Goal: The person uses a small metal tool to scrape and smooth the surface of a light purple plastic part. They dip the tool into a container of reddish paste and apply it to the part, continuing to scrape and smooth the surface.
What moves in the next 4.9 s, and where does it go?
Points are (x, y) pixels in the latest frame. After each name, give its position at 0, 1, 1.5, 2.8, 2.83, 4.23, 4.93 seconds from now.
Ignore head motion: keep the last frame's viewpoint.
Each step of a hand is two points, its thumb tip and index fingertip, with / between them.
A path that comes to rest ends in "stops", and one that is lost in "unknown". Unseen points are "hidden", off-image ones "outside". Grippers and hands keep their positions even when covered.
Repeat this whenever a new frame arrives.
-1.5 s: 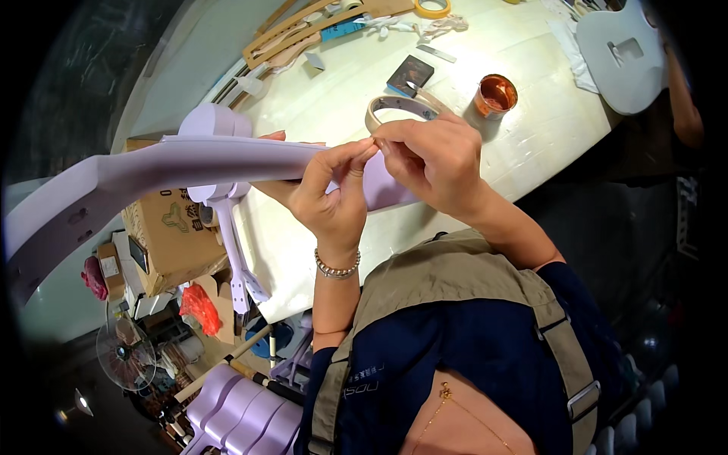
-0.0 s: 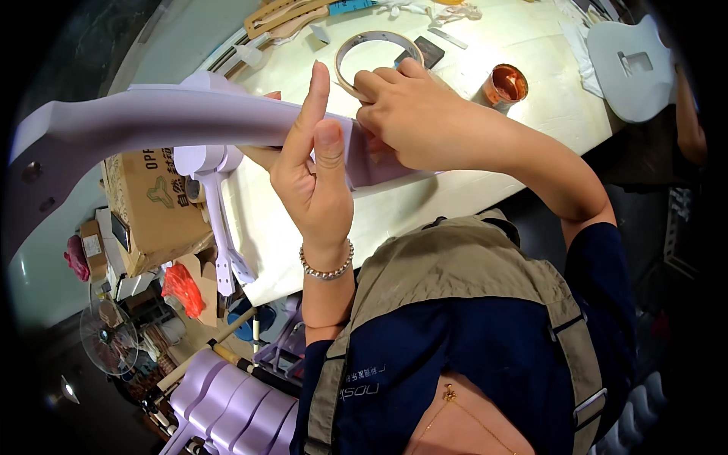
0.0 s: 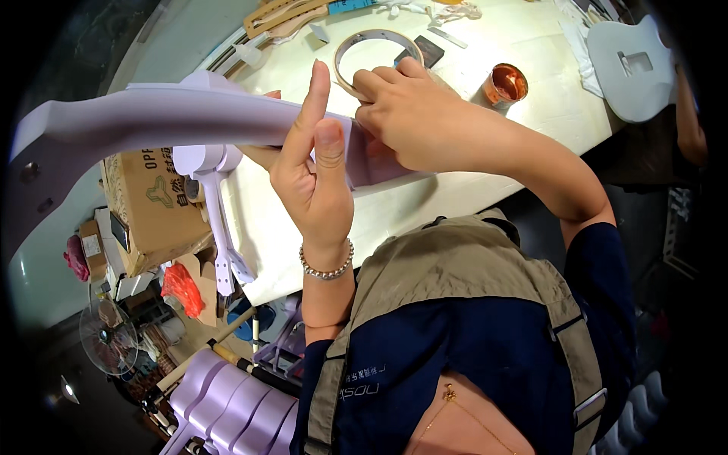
light purple ukulele: (324, 136) (312, 189) (329, 192) (409, 206) (410, 206) (418, 200) (411, 187)
thin beige masking tape roll: (379, 63) (485, 136) stops
small metal scraper with wooden handle: (437, 80) (437, 80) (437, 80) (520, 214) (516, 221) (476, 197) (452, 98)
left hand: (333, 118)/(322, 70) (202, 226)/(239, 187) (200, 229)/(246, 183) (466, 191)/(453, 206) (466, 190)/(455, 205) (468, 187)/(466, 207) (429, 105)/(419, 82)
right hand: (385, 134)/(387, 130) (468, 144)/(458, 133) (461, 153)/(442, 151) (508, 219)/(506, 212) (505, 220)/(504, 212) (468, 215)/(466, 199) (452, 118)/(447, 103)

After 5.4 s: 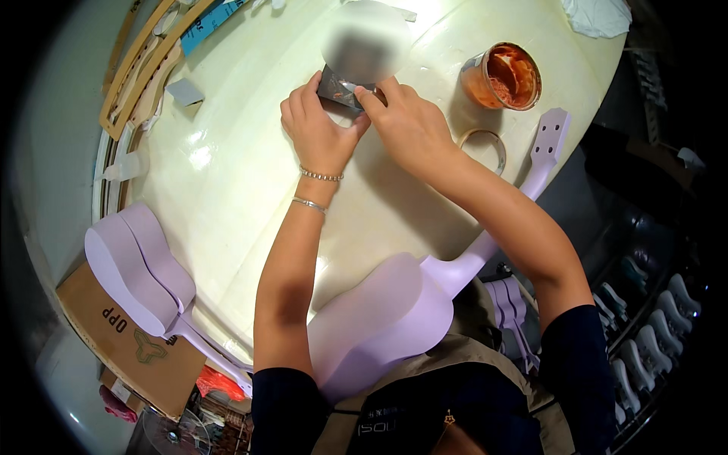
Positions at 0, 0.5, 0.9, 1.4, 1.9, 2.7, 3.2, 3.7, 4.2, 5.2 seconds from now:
small metal scraper with wooden handle: (364, 94) (378, 100) (426, 119) hidden hidden hidden hidden (551, 121) (478, 294) (493, 288)
small piece of masking tape: (321, 441) (321, 441) (321, 441) (321, 441) (321, 441) (321, 441) (321, 441) (321, 441) (321, 441) (415, 290)
left hand: (367, 111)/(320, 74) (366, 111)/(320, 74) (356, 106)/(310, 70) (482, 125)/(460, 39) (484, 116)/(467, 50) (481, 115)/(468, 50) (476, 118)/(464, 53) (480, 123)/(469, 59) (473, 240)/(466, 247) (410, 275)/(410, 268)
right hand: (381, 119)/(366, 91) (386, 106)/(389, 98) (438, 119)/(446, 108) (518, 98)/(517, 82) (493, 92)/(499, 85) (498, 92)/(503, 87) (487, 93)/(490, 91) (557, 130)/(557, 120) (488, 303)/(477, 294) (491, 294)/(490, 286)

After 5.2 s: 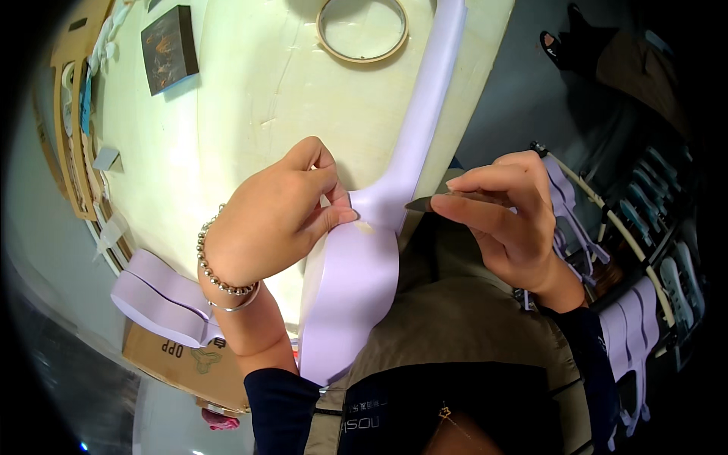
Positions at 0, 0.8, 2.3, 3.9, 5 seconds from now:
small metal scraper with wooden handle: (438, 204) (427, 191) (384, 216) (363, 211) (396, 224)
small piece of masking tape: (363, 226) (365, 234) (391, 110) hidden (402, 112)
left hand: (335, 215)/(331, 207) (348, 230)/(339, 219) (366, 126)/(385, 112) unknown
right hand: (465, 205)/(439, 200) (457, 200)/(432, 187) (414, 232)/(389, 213) (390, 222)/(370, 210) (426, 240)/(410, 226)

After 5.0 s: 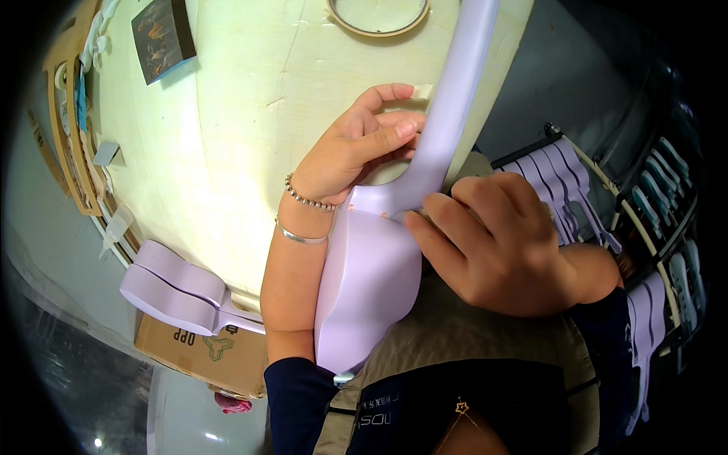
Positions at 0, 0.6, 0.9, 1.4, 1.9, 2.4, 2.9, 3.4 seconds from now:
small metal scraper with wooden handle: (417, 214) (424, 210) (410, 212) (394, 206) (392, 205) (393, 207) (410, 207) (372, 201)
left hand: (409, 124)/(413, 93) (408, 121)/(412, 93) (408, 121)/(414, 93) (412, 120)/(412, 92) (413, 122)/(414, 92) (410, 119)/(413, 92) (387, 97)/(414, 90) (372, 91)/(413, 91)
right hand: (449, 232)/(433, 217) (458, 225)/(439, 211) (456, 231)/(435, 215) (437, 216)/(425, 207) (434, 216)/(425, 208) (435, 216)/(421, 205) (457, 217)/(435, 201) (410, 204)/(390, 196)

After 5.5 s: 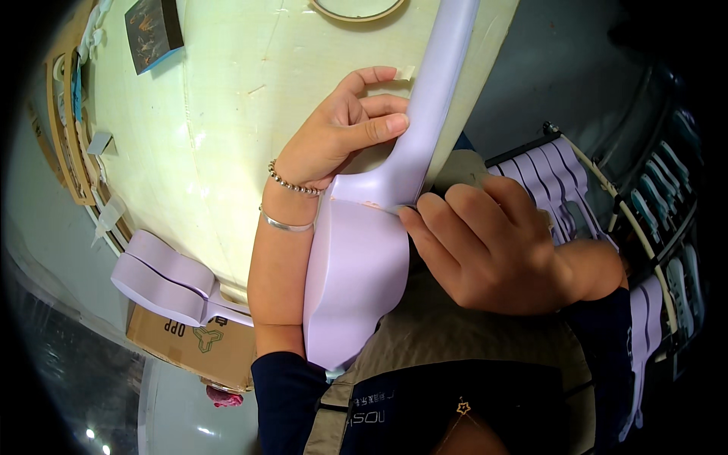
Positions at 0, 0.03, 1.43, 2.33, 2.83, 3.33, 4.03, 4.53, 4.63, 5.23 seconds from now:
small metal scraper with wooden handle: (407, 208) (408, 208) (383, 195) (413, 212) (443, 211) (434, 214) (425, 214) (420, 213) (420, 213) (431, 212)
right hand: (443, 228)/(440, 216) (445, 230)/(440, 216) (414, 191)/(397, 179) (455, 209)/(442, 198) (460, 225)/(431, 212) (445, 232)/(430, 216) (440, 228)/(434, 213) (446, 225)/(418, 208) (446, 224)/(418, 206) (444, 221)/(439, 209)

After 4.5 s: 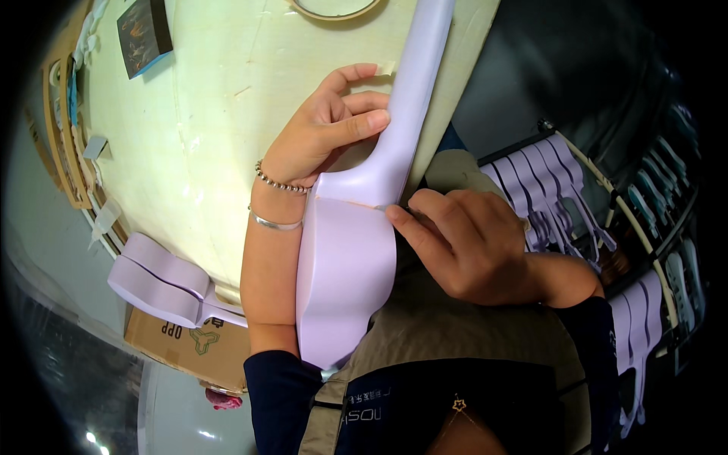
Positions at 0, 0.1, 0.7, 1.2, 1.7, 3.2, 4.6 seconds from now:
small metal scraper with wooden handle: (404, 208) (404, 208) (414, 207) (407, 204) (398, 208) (453, 142) (371, 195)
small piece of masking tape: (384, 69) (384, 70) (384, 69) (384, 69) (385, 69) (382, 156) (344, 212)
left hand: (378, 116)/(375, 72) (378, 116)/(377, 71) (378, 116)/(375, 71) (376, 115)/(375, 72) (378, 115)/(377, 71) (233, 98)/(365, 151) (292, 231)/(330, 202)
right hand: (431, 221)/(400, 203) (431, 219)/(400, 201) (428, 216)/(422, 204) (425, 219)/(417, 203) (421, 221)/(407, 202) (395, 164)/(399, 159) (363, 205)/(377, 208)

